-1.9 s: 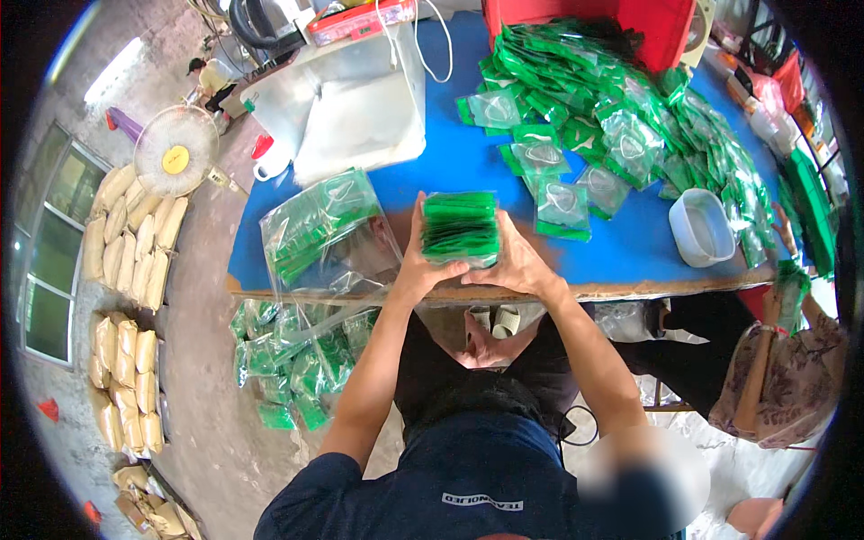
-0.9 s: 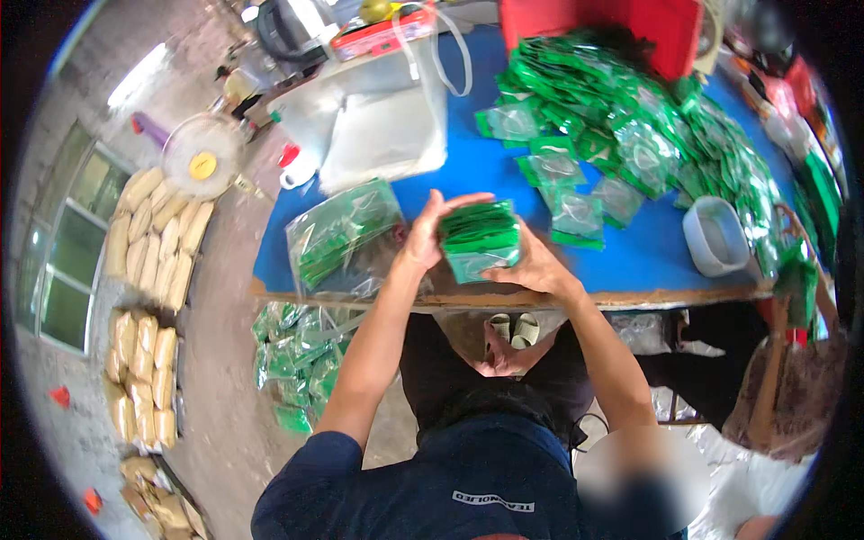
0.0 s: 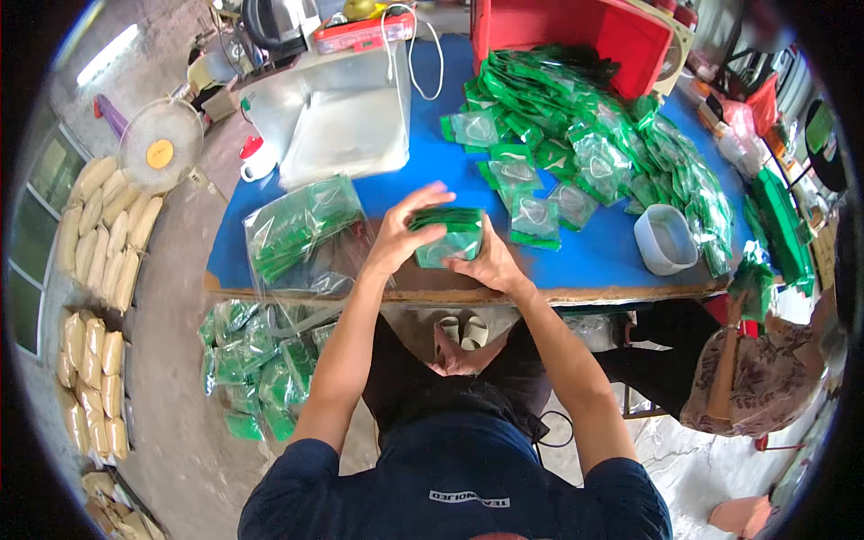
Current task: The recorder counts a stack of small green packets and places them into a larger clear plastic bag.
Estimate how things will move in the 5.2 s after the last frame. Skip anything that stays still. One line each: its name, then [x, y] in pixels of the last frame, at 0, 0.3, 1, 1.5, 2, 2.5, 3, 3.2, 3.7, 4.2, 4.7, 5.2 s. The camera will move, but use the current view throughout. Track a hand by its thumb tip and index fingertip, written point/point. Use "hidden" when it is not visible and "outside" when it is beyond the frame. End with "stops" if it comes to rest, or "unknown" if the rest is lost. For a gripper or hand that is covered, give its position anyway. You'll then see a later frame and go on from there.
stack of small green packets: [448, 236] [444, 237] [416, 299] [460, 270] [458, 316] [425, 289] [453, 240] [419, 287] [377, 267] [363, 224] [354, 231] [375, 226]
large clear plastic bag with green packets: [308, 243] [308, 243] [308, 243] [308, 243] [308, 243] [308, 243] [308, 245] [318, 236] [337, 240] [341, 247] [350, 252] [379, 249]
left hand: [444, 234]/[442, 186] [452, 268]/[430, 208] [396, 275]/[433, 264] [423, 246]/[402, 229] [418, 261]/[432, 285] [355, 285]/[352, 279] [288, 285]/[289, 266] [314, 258]/[309, 248] [339, 246]/[337, 236] [385, 248]/[376, 237] [286, 228]/[307, 222] [330, 236]/[334, 216]
right hand: [447, 262]/[468, 211] [448, 275]/[466, 224] [463, 272]/[403, 306] [465, 297]/[501, 222] [460, 335]/[479, 260] [442, 309]/[463, 242] [455, 269]/[493, 214] [427, 295]/[435, 249] [373, 260]/[399, 245] [354, 238]/[351, 220] [359, 218]/[385, 210] [386, 243]/[415, 210]

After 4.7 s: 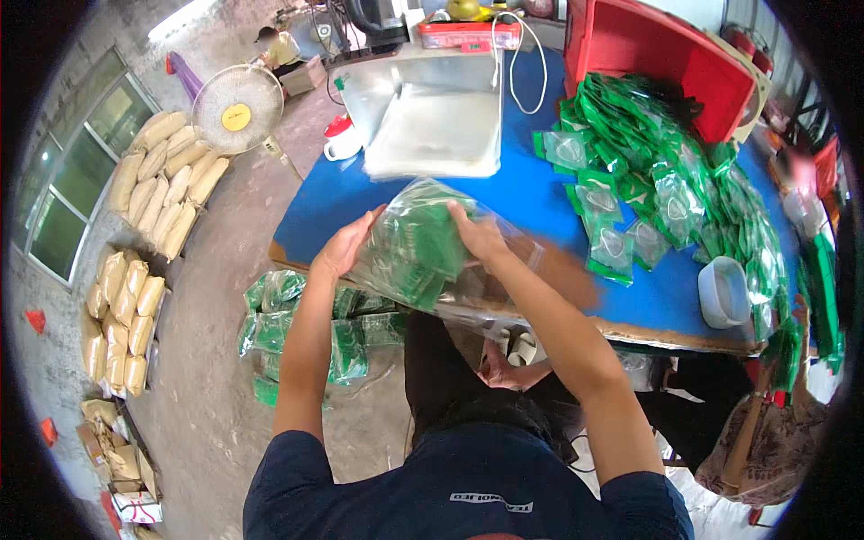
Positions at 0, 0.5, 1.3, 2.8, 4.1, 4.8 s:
stack of small green packets: [439, 229] [463, 230] [519, 225] [519, 225] [524, 231] [542, 244]
large clear plastic bag with green packets: [429, 250] [461, 252] [503, 263] [488, 253] [485, 266] [500, 268]
thin clear peel-off strip: hidden hidden hidden [500, 339] [573, 380] hidden
left hand: [370, 213]/[390, 211] [415, 230]/[420, 211] [479, 240]/[475, 184] [456, 348]/[436, 332] [435, 214]/[423, 194] [440, 224]/[430, 198]
right hand: [446, 218]/[470, 215] [470, 248]/[502, 221] [480, 327]/[477, 315] [489, 303]/[484, 292] [597, 411]/[598, 409] [551, 385]/[542, 385]

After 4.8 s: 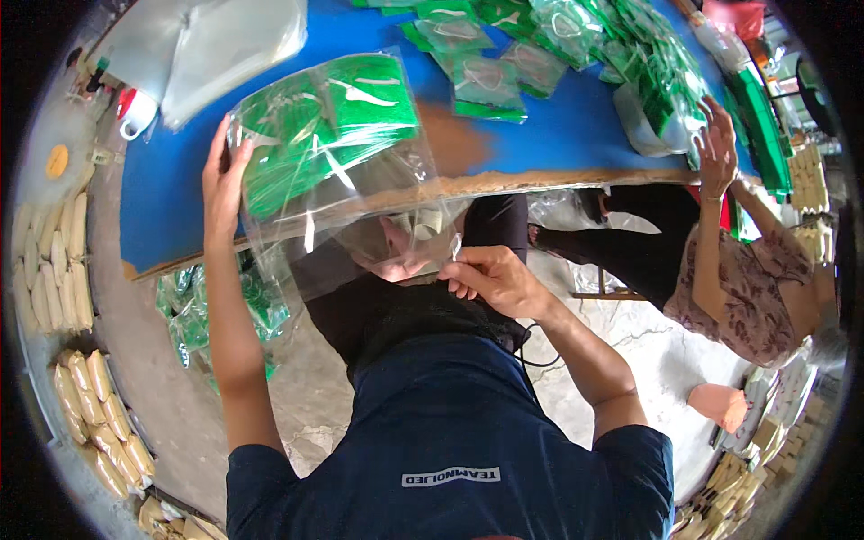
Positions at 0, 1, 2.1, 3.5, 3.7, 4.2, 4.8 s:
large clear plastic bag with green packets: [335, 155] [333, 168] [327, 138] [267, 106] [275, 106] [280, 109] [275, 117]
left hand: [247, 141]/[230, 118] [250, 269]/[255, 255] [208, 222]/[213, 211] [115, 128]/[123, 122] [118, 122]/[125, 118] [123, 135]/[130, 132] [126, 151]/[136, 143]
right hand: [457, 273]/[447, 273] [447, 218]/[427, 196] [441, 132]/[437, 119] outside outside [384, 2]/[391, 8] [398, 19]/[399, 29]

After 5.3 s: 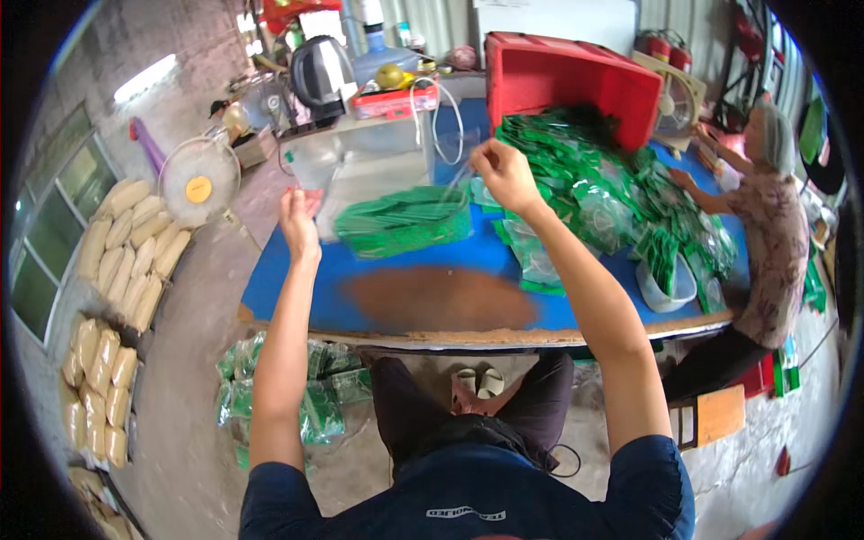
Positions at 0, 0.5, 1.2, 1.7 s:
large clear plastic bag with green packets: [401, 217] [408, 252] [424, 291] [410, 302]
left hand: [299, 185]/[306, 184] [309, 222]/[316, 224] [344, 281]/[339, 295] [379, 295]/[344, 286]
right hand: [473, 154]/[476, 158] [475, 192]/[473, 203] [482, 284]/[489, 296] [436, 274]/[467, 249]

